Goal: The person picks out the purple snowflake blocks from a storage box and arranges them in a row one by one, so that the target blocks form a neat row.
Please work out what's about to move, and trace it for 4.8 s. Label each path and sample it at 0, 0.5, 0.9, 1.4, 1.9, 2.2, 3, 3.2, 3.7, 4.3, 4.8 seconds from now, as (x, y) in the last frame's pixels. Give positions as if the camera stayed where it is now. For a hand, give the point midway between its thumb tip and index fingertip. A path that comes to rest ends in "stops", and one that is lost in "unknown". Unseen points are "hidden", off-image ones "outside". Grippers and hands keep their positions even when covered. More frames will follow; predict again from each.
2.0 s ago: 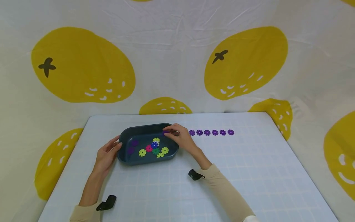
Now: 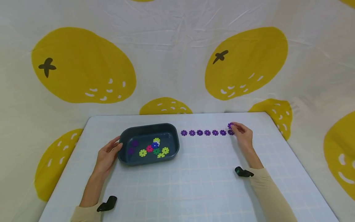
purple snowflake block: (230, 126) (238, 130) (238, 131) (238, 132) hidden hidden (238, 132) stops
right hand: (234, 124) (241, 128) (241, 130) (240, 128) (231, 127) (223, 125) (192, 123) (185, 123) (165, 127) (147, 135) (135, 140)

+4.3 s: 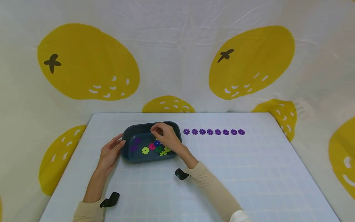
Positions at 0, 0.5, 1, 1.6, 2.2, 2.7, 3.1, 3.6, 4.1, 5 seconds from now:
purple snowflake block: (134, 148) (134, 148) (134, 148) (135, 149) (135, 150) (140, 143) (147, 136) (160, 130) (177, 124) (207, 122)
right hand: (150, 133) (138, 138) (133, 145) (132, 151) (133, 150) (138, 143) (146, 137) (159, 131) (177, 123) (207, 121)

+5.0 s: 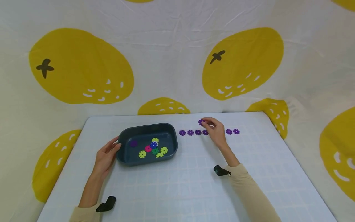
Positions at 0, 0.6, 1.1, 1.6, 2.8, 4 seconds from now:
purple snowflake block: (201, 122) (219, 123) (233, 126) (242, 128) (243, 131) (243, 131)
right hand: (202, 121) (221, 122) (236, 125) (245, 126) (244, 126) (206, 120)

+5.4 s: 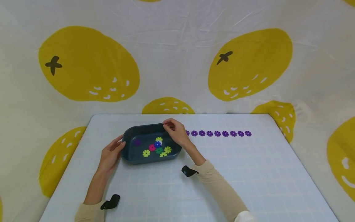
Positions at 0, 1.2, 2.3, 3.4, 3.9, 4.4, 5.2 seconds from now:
purple snowflake block: (137, 142) (137, 142) (140, 144) (148, 138) (157, 135) (170, 130) (198, 124)
right hand: (162, 125) (136, 141) (136, 147) (144, 141) (154, 137) (168, 131) (198, 124)

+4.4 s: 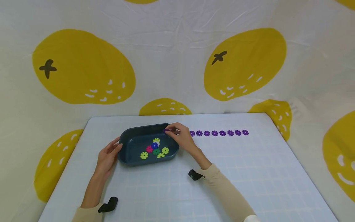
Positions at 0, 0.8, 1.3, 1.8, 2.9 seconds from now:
purple snowflake block: (166, 131) (195, 125) (210, 123) (228, 125) (253, 131)
right hand: (165, 132) (195, 125) (211, 123) (229, 123) (256, 130)

